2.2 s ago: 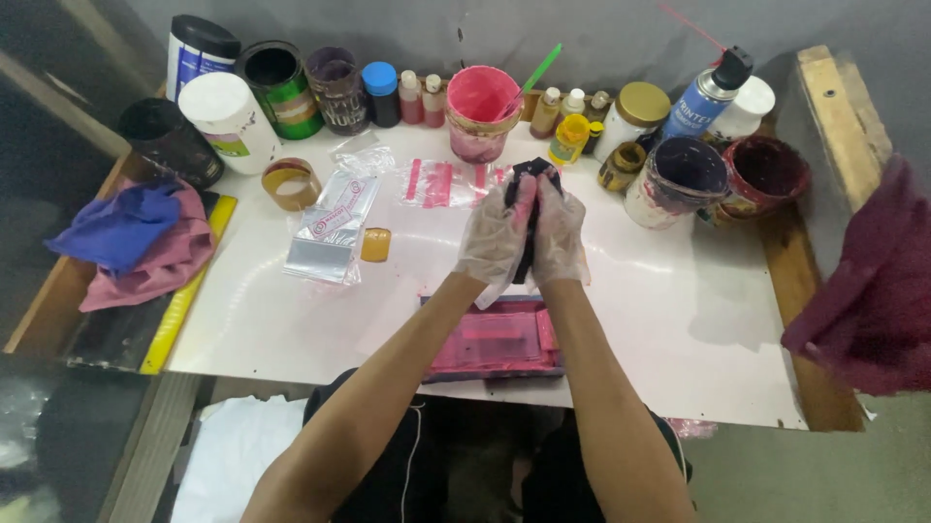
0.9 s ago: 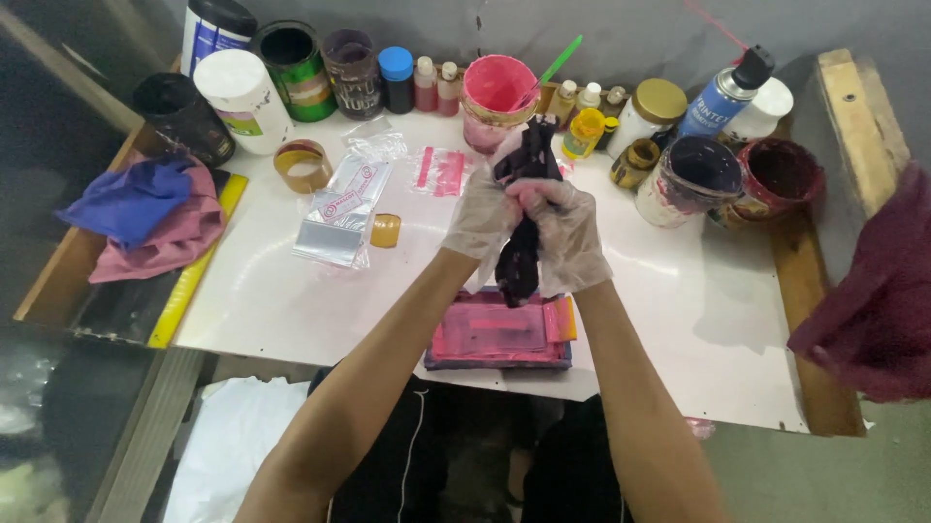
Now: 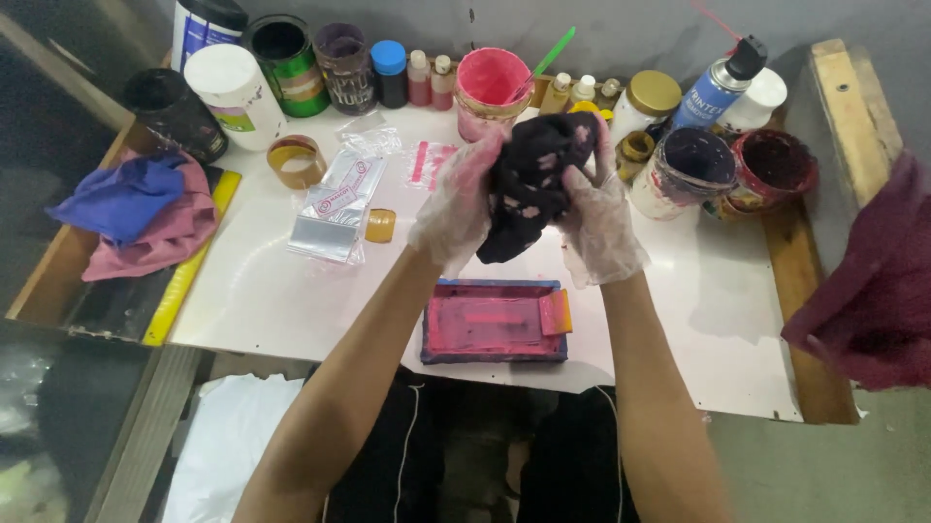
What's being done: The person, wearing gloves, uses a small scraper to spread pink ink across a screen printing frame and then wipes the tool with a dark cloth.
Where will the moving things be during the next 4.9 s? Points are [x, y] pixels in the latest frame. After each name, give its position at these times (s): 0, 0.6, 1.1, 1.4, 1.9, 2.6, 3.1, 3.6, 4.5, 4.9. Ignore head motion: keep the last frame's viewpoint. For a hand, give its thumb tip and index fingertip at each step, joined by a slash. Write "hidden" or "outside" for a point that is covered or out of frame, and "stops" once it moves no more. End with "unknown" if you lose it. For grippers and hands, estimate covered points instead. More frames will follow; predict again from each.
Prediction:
dark floral cloth: [532, 182] [559, 185] [595, 202] [555, 256] [664, 220] [675, 236] [651, 282] [621, 273] [636, 263] [625, 245]
small orange scraper with pink ink: [554, 312] [554, 312] [554, 312] [554, 312] [554, 312] [564, 329] [576, 292] [564, 271] [560, 210] [563, 198]
left hand: [537, 137]/[546, 135] [561, 165]/[571, 171] [619, 190]/[606, 172] [553, 174]/[533, 143] [546, 260]/[559, 246] [574, 323]/[565, 315] [575, 282]/[559, 283] [565, 251]/[565, 256] [552, 197]/[547, 200] [544, 185]/[542, 185]
right hand: [564, 160]/[592, 126] [664, 166]/[587, 114] [658, 193]/[606, 134] [529, 190]/[526, 172] [693, 146]/[695, 146] [710, 168]/[707, 181] [643, 206]/[664, 221] [629, 317]/[640, 316] [650, 214]/[650, 204] [615, 209]/[621, 191]

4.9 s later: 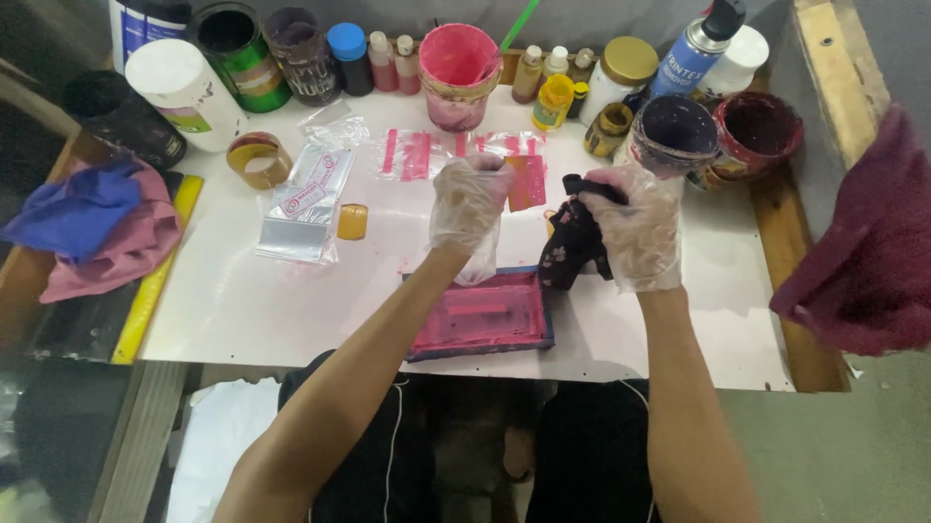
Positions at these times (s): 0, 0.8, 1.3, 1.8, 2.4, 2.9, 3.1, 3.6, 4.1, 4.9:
dark floral cloth: [575, 237] [540, 258] [584, 243] [584, 275] [584, 275] [584, 275] [584, 275] [584, 275] [582, 261] [560, 265]
small orange scraper with pink ink: [525, 182] [532, 160] [515, 159] [546, 194] [544, 210] [518, 231] [521, 236] [508, 222] [505, 206] [530, 198]
left hand: [511, 167]/[511, 166] [505, 155]/[511, 160] [491, 149]/[507, 139] [546, 165]/[555, 172] [539, 197]/[550, 185] [517, 188]/[523, 188] [526, 218]/[523, 215] [513, 208]/[509, 208] [496, 196]/[499, 204] [523, 180]/[523, 188]
right hand: [583, 189]/[589, 169] [532, 208]/[532, 201] [608, 180]/[610, 175] [584, 171]/[583, 171] [555, 199]/[549, 199] [536, 217]/[530, 209] [533, 222]/[527, 217] [576, 194]/[584, 188] [595, 213]/[595, 200] [551, 195]/[550, 168]

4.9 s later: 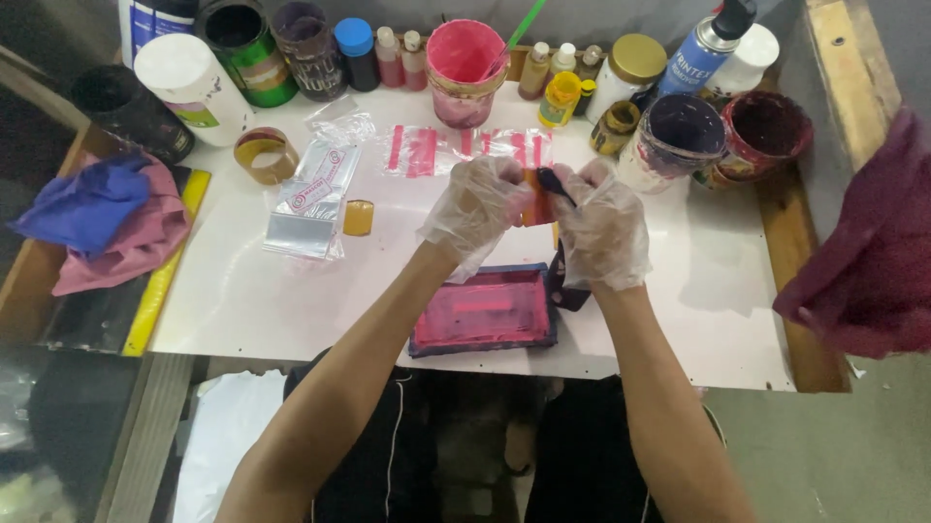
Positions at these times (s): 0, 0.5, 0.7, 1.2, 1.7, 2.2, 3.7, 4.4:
dark floral cloth: [564, 273] [550, 292] [563, 282] [545, 291] [556, 281] [551, 285] [551, 296] [622, 263]
small orange scraper with pink ink: [535, 200] [513, 174] [518, 175] [512, 177] [536, 202] [515, 171] [526, 177] [525, 195]
left hand: [528, 180]/[528, 188] [498, 164]/[502, 164] [501, 163]/[505, 165] [496, 166]/[500, 167] [528, 190]/[530, 195] [500, 163]/[501, 166] [510, 168]/[514, 174] [510, 182]/[507, 200]
right hand: [556, 195]/[555, 168] [525, 219]/[532, 218] [557, 198]/[561, 177] [516, 216]/[511, 211] [542, 185]/[547, 171] [528, 216]/[525, 208] [512, 205]/[521, 200] [654, 186]/[643, 176]

